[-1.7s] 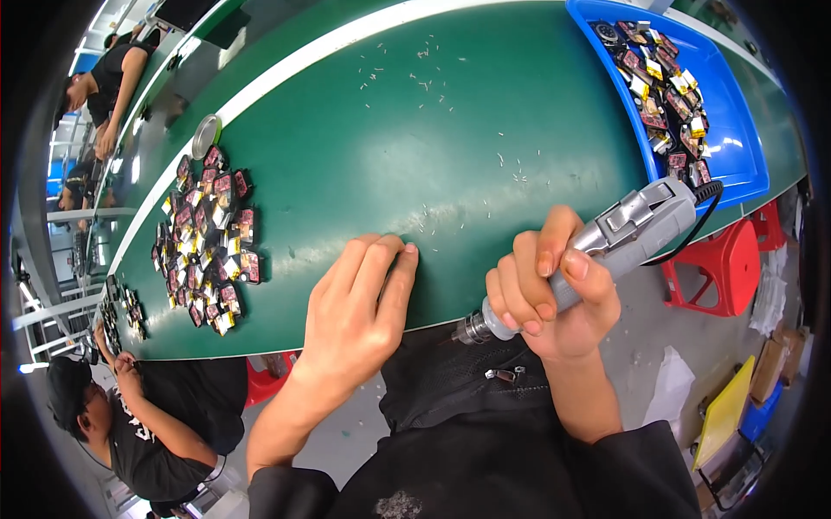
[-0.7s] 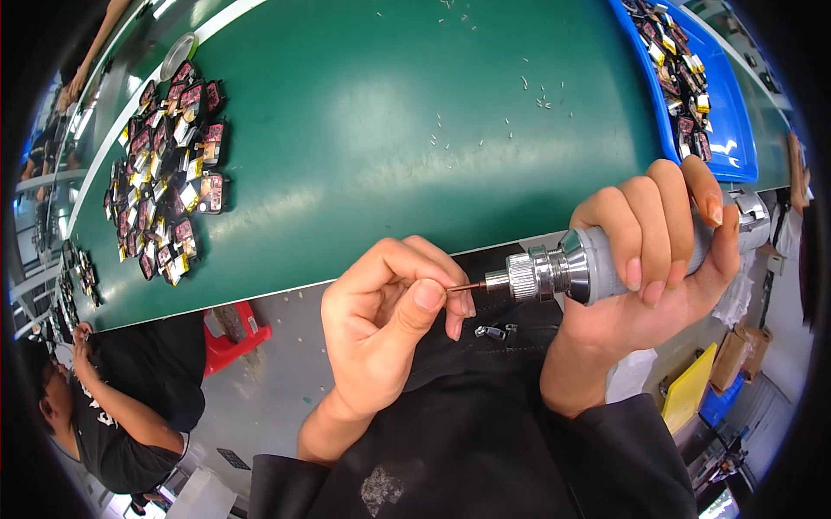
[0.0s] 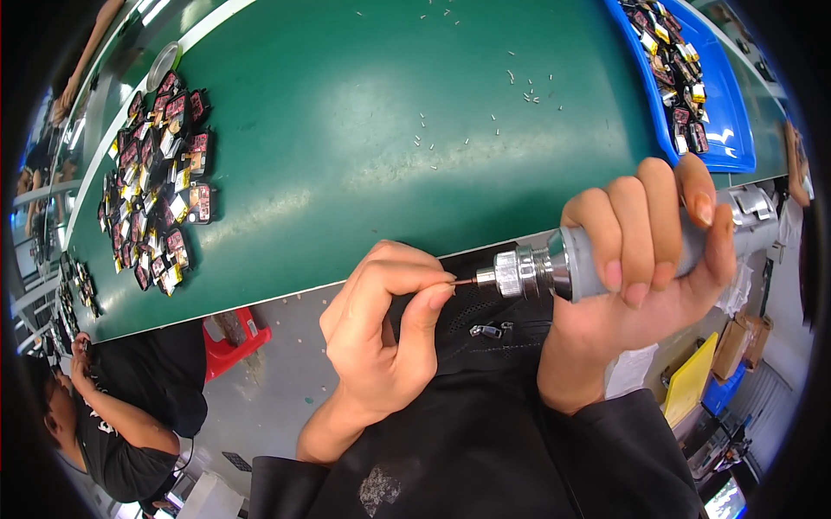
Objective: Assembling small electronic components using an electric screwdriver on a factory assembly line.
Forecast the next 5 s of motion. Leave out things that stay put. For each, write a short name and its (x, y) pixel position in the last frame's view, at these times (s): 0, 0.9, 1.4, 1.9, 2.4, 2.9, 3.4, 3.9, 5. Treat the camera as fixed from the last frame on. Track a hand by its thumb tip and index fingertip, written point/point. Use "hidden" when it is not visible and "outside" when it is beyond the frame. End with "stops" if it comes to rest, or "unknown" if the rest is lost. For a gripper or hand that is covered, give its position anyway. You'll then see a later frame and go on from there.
gray electric screwdriver: (630, 253) (628, 172) (637, 167) (656, 164) (629, 167) (611, 207) (552, 251) (669, 213) (561, 80)
black watch case with circuit board and battery: hidden hidden outside outside outside (371, 128) (409, 188) (427, 210) (434, 196)
left hand: (446, 280)/(437, 280) outside outside outside (359, 116)/(405, 33) (365, 208)/(385, 150) (395, 245)/(399, 196) (410, 268)/(412, 214) (425, 271)/(427, 215)
right hand: (734, 212)/(706, 221) (632, 149)/(608, 160) (602, 161)/(579, 172) (608, 166)/(583, 173) (619, 160)/(597, 170) (634, 177)/(619, 184) (515, 243)/(503, 250) (777, 197)/(715, 195) (586, 53)/(560, 102)

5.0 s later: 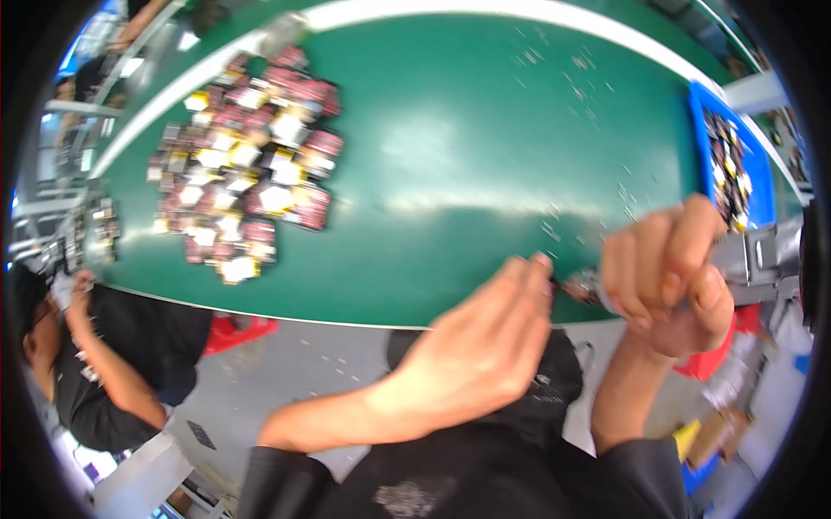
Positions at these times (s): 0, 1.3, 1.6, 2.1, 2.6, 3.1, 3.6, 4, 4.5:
gray electric screwdriver: (688, 275) (680, 293) (689, 298) (685, 340) (689, 345) (721, 345) (718, 357) (710, 373) (694, 357)
tiny silver screw: hidden hidden hidden (550, 353) (554, 351) (618, 358) hidden hidden hidden
left hand: (510, 335)/(528, 292) (482, 116)/(486, 112) (507, 272)/(509, 273) (547, 350)/(549, 347) (554, 352)/(550, 348) (574, 353)/(563, 355) (690, 250)/(709, 224) (702, 164)/(705, 135) (585, 225)/(638, 181)
right hand: (709, 278)/(678, 279) (677, 283)/(661, 293) (694, 290)/(679, 298) (746, 321)/(732, 326) (747, 331)/(730, 334) (735, 346)/(719, 349) (734, 348)/(728, 349) (724, 361)/(713, 363) (718, 345)/(708, 348)

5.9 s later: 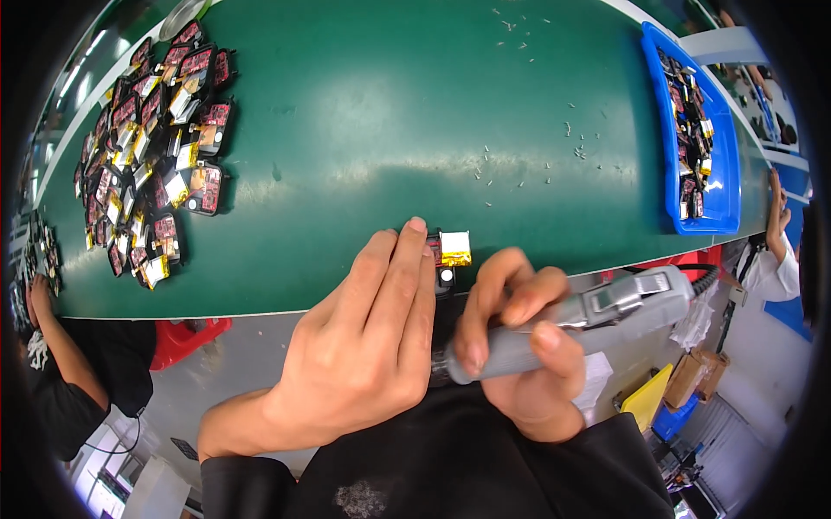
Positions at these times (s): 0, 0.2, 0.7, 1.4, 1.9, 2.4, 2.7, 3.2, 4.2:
gray electric screwdriver: (561, 328) (570, 326) (590, 342) (614, 245) (613, 232) (601, 233) (666, 248) (622, 251) (615, 266)
black watch case with circuit board and battery: (445, 258) (448, 260) (447, 257) (459, 263) (459, 262) (468, 254) (456, 255) (65, 237) (65, 237)
black watch case with circuit board and battery: hidden hidden hidden (254, 243) (254, 243) (254, 243) (254, 243) (254, 243) (363, 251)
left hand: (398, 302)/(408, 249) (406, 302)/(412, 252) (421, 298)/(418, 252) (428, 296)/(417, 254) (427, 297)/(421, 254) (438, 296)/(430, 249) (430, 303)/(428, 261) (160, 268)/(134, 233) (380, 285)/(361, 237)
right hand: (546, 326)/(510, 315) (533, 330)/(483, 266) (570, 364)/(553, 348) (739, 205)/(692, 214) (732, 175)/(674, 180) (639, 218)/(595, 215) (709, 248)/(674, 206) (650, 217)/(635, 216) (657, 235)/(641, 236)

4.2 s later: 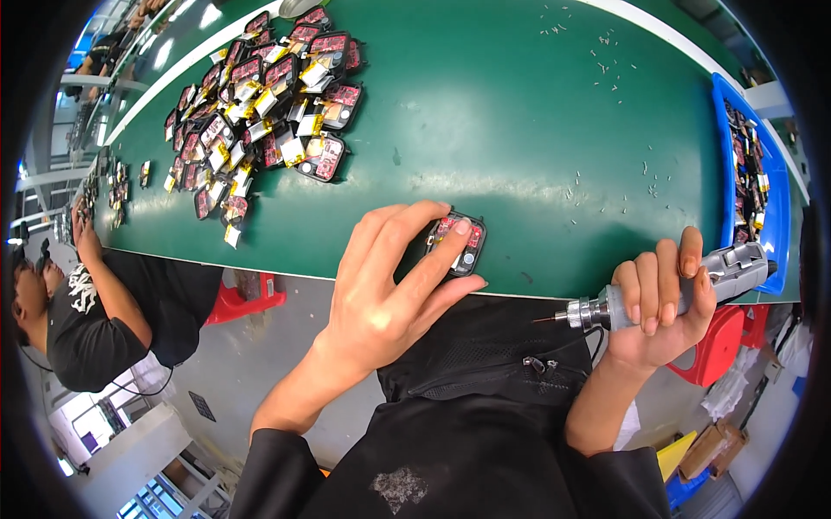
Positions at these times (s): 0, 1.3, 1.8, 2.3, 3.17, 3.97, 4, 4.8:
gray electric screwdriver: (669, 293) (606, 231) (607, 238) (723, 297) (701, 278) (713, 278) (713, 279) (699, 325)
black watch case with circuit board and battery: (457, 244) (474, 253) (465, 245) (430, 251) (325, 157) stops
left hand: (464, 279)/(461, 230) (469, 281)/(474, 230) (475, 279)/(470, 241) (437, 279)/(426, 208) (323, 152)/(320, 100) (517, 172)/(545, 168) (511, 170)/(537, 165) (551, 318)/(562, 322)
right hand: (706, 269)/(693, 269) (716, 184)/(659, 205) (592, 177)/(554, 220) (774, 277)/(752, 261) (704, 260)/(689, 267) (709, 268)/(691, 274) (709, 267)/(692, 274) (769, 306)/(754, 317)

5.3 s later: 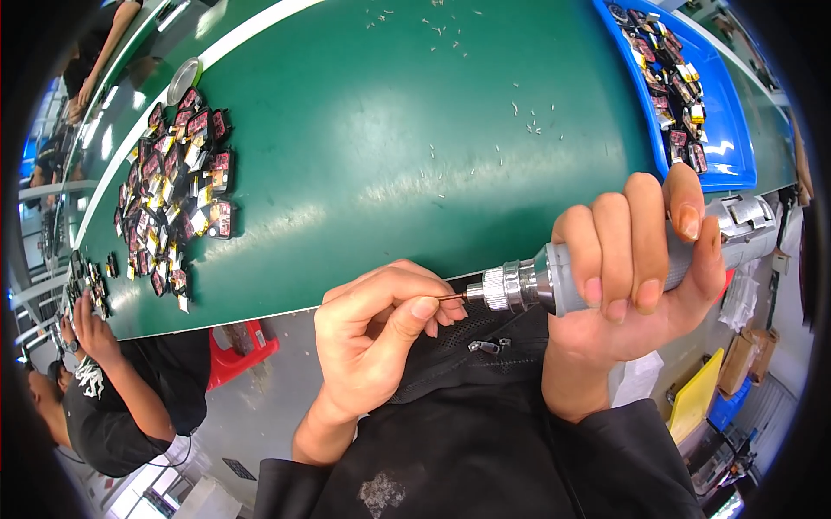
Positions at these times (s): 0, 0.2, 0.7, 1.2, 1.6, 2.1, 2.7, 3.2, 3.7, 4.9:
gray electric screwdriver: (630, 259) (634, 258) (637, 238) (634, 208) (635, 197) (643, 197) (555, 269) (477, 300) (492, 284) (511, 176)
black watch case with circuit board and battery: hidden hidden hidden outside outside outside (328, 219) (380, 236) (391, 244) (399, 253)
tiny silver screw: (438, 298) (451, 296) (484, 279) hidden hidden hidden hidden hidden hidden hidden
left hand: (431, 296)/(448, 299) (441, 293)/(445, 298) (473, 290)/(469, 278) (367, 71)/(359, 88) outside (430, 38)/(441, 0) (337, 233)/(331, 198) (367, 268)/(362, 226) (374, 281)/(374, 239) (383, 281)/(378, 245)
right hand: (721, 223)/(693, 238) (707, 220)/(677, 233) (700, 196)/(681, 206) (643, 190)/(625, 190) (622, 190)/(609, 192) (643, 190)/(624, 193) (572, 248)/(554, 252) (420, 314)/(420, 304) (470, 286)/(436, 277) (600, 54)/(541, 102)

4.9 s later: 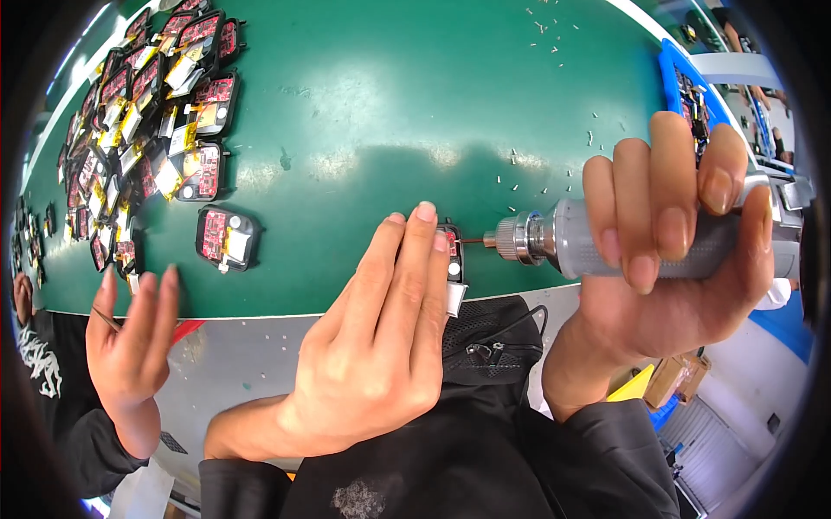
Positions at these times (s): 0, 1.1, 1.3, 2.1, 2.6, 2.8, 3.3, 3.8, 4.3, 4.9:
gray electric screwdriver: (656, 241) (686, 251) (682, 269) (628, 266) (661, 306) (702, 317) (662, 272) (645, 268) (643, 278) (714, 280)
black watch case with circuit board and battery: (449, 259) (451, 255) (339, 332) (54, 234) stops
black watch case with circuit board and battery: (227, 237) (227, 237) (227, 237) (231, 233) (414, 264) (416, 264) (425, 267) (423, 265) (429, 268) (442, 264)
left hand: (413, 285)/(419, 243) (416, 289)/(428, 246) (312, 333)/(304, 305) (262, 251)/(211, 226) (374, 294)/(405, 249) (370, 293)/(408, 247) (389, 296)/(403, 248) (390, 292)/(401, 246) (395, 295)/(409, 252) (409, 287)/(427, 247)
right hand: (761, 202)/(721, 211) (748, 263)/(707, 241) (742, 255)/(723, 254) (661, 238)/(644, 248) (686, 297)/(661, 297) (737, 307)/(704, 300) (736, 256)/(685, 249) (731, 247)/(684, 240) (726, 236)/(663, 253) (612, 258)/(592, 252)

